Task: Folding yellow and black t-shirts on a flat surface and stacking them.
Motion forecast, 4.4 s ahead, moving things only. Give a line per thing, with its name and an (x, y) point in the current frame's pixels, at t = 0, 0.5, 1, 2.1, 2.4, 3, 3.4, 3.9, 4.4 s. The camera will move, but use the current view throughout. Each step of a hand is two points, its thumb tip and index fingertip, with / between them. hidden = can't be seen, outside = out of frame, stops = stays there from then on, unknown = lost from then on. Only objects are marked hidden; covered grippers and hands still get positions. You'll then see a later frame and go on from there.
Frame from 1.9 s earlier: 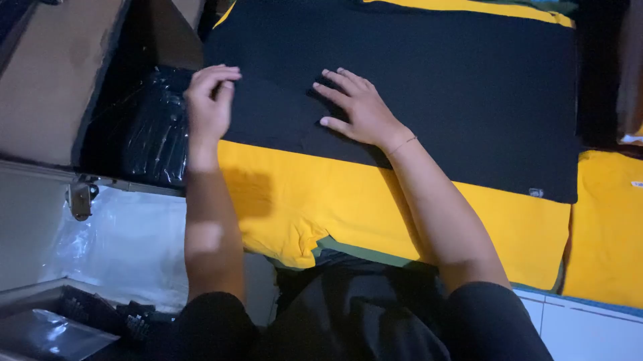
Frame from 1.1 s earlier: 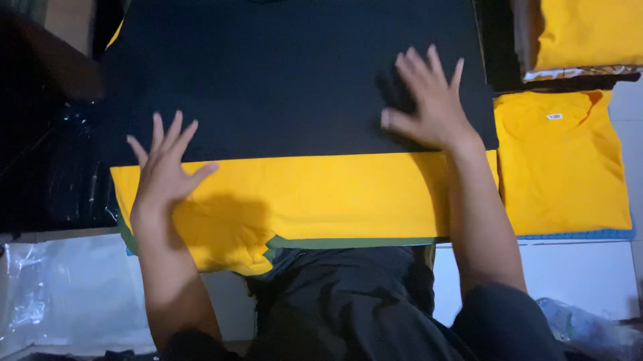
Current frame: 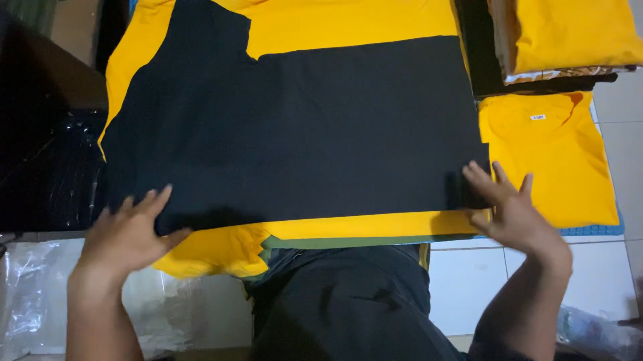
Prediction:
black t-shirt: (298, 135) (293, 142) (307, 151) (303, 160) (292, 168) (304, 162) stops
left hand: (188, 232)/(162, 192) (263, 70)/(259, 54) (233, 97)/(231, 96) (114, 123)/(106, 116) (111, 130)/(112, 118) (115, 128)/(119, 114) (161, 112)/(150, 105) (246, 163)/(245, 160) (238, 128)/(244, 112)
right hand: (471, 217)/(466, 173) (412, 55)/(426, 38) (473, 81)/(478, 82) (231, 92)/(238, 84) (211, 62)/(211, 51) (192, 219)/(180, 205) (360, 160)/(356, 126) (463, 157)/(459, 123) (390, 116)/(391, 88)

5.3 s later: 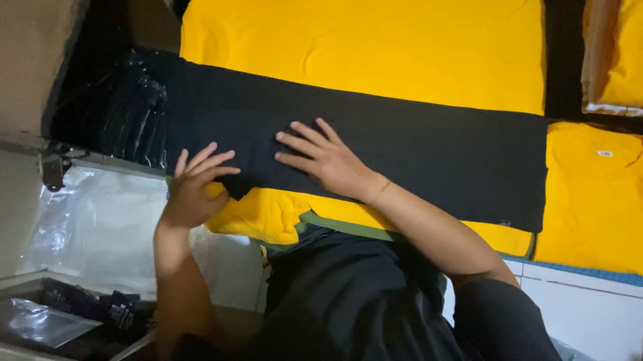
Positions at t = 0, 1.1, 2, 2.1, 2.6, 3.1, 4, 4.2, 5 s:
black t-shirt: (354, 148) (355, 148) (342, 143) (342, 143) (336, 148) (347, 150) (351, 158) (355, 157) (330, 145)
left hand: (224, 196)/(239, 173) (209, 102)/(201, 94) (306, 113)/(277, 77) (300, 110)/(268, 80) (294, 115)/(277, 87) (442, 178)/(446, 137) (520, 127)/(544, 109) (510, 131)/(549, 108) (375, 122)/(402, 126)
right hand: (303, 165)/(278, 155) (295, 129)/(299, 86) (413, 128)/(433, 97) (452, 132)/(476, 106) (515, 138)/(536, 130) (566, 152)/(564, 140) (530, 174)/(537, 172) (552, 177)/(550, 169) (431, 156)/(442, 110)

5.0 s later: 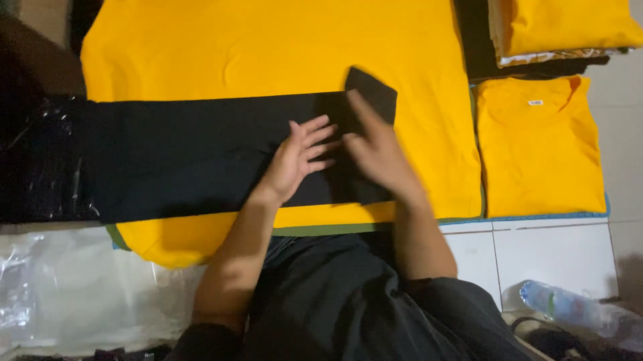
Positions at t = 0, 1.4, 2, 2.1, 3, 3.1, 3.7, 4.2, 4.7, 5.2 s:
black t-shirt: (251, 153) (222, 149) (222, 149) (222, 149) (222, 149) (222, 149) (262, 148) (344, 143) (286, 147) (277, 134)
left hand: (290, 120)/(325, 117) (245, 137)/(211, 104) (306, 140)/(284, 108) (306, 153)/(287, 112) (263, 168)/(245, 156) (282, 171)/(261, 141) (342, 188)/(332, 148) (374, 194)/(378, 169) (250, 106)/(307, 108) (229, 124)/(227, 100)
right hand: (351, 142)/(351, 95) (310, 140)/(315, 107) (315, 132)/(333, 101) (320, 140)/(340, 107) (349, 127)/(363, 126) (343, 131)/(363, 129) (386, 128)/(389, 117) (475, 143)/(481, 113) (337, 123)/(325, 59) (333, 96)/(331, 70)

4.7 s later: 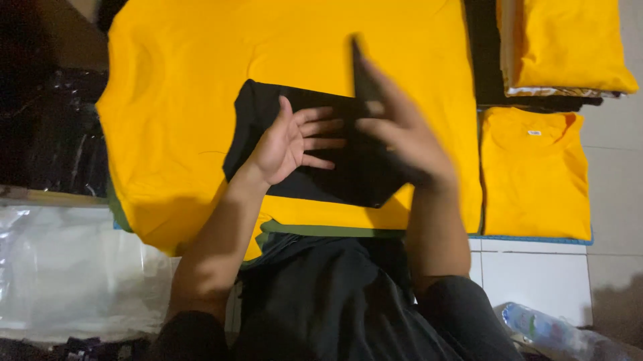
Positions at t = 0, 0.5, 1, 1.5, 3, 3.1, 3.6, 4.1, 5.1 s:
black t-shirt: (316, 145) (295, 133) (293, 134) (295, 134) (326, 95) (323, 94) (326, 111) (328, 121) (321, 122)
left hand: (280, 101)/(332, 110) (246, 117)/(247, 93) (234, 117)/(220, 85) (292, 116)/(286, 89) (287, 103)/(266, 86) (286, 122)/(269, 110) (279, 153)/(266, 129) (283, 76)/(264, 74) (279, 136)/(265, 119)
right hand: (367, 128)/(364, 64) (358, 102)/(359, 77) (353, 109)/(365, 89) (301, 126)/(323, 94) (326, 167)/(331, 143) (349, 140)/(356, 121) (382, 146)/(390, 120) (374, 90)/(386, 84) (370, 118)/(377, 113)

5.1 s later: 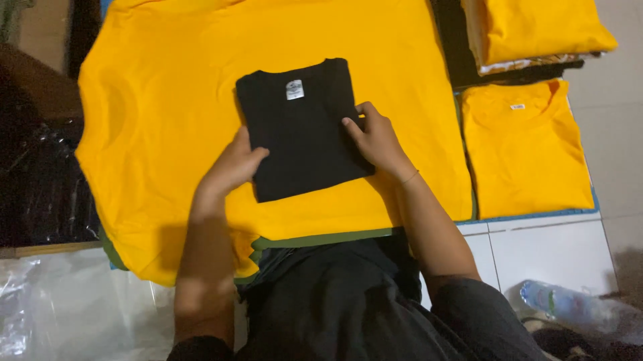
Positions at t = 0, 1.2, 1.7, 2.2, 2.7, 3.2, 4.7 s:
black t-shirt: (303, 130) (544, 151) (534, 153) stops
yellow t-shirt: (231, 105) (231, 105) (231, 105) (231, 105) (293, 106) (271, 115) (277, 83)
left hand: (263, 151)/(248, 135) (530, 174)/(505, 142) (426, 193)/(432, 165) (305, 227)/(305, 213) (284, 204)/(283, 206) (238, 219)/(254, 200) (72, 83)/(71, 93)
right hand: (349, 121)/(356, 114) (608, 157)/(632, 137) (510, 148)/(549, 128) (504, 154)/(518, 139) (344, 236)/(344, 183) (433, 179)/(428, 174) (462, 67)/(468, 59)

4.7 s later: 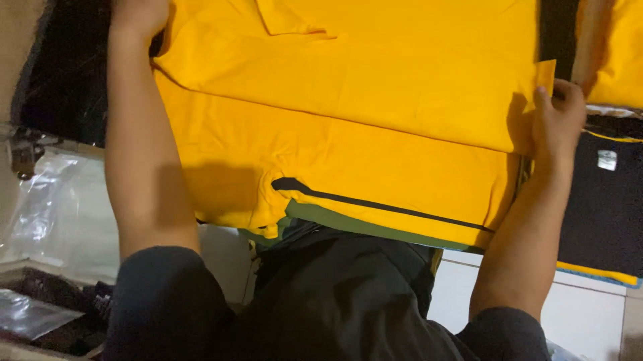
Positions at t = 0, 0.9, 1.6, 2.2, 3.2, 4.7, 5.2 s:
yellow t-shirt: (352, 55) (343, 62) (335, 57) (337, 61) (336, 52) (332, 107) (332, 114)
left hand: (153, 4)/(148, 14) (158, 73)/(152, 78) (149, 72)/(142, 80) (365, 102)/(366, 74) (179, 90)/(191, 63) (222, 114)/(220, 101) (217, 45)/(202, 34)
right hand: (540, 91)/(549, 85) (512, 136)/(537, 120) (513, 142)/(541, 132) (383, 96)/(394, 69) (468, 146)/(474, 111) (317, 164)/(309, 127) (292, 65)/(298, 70)

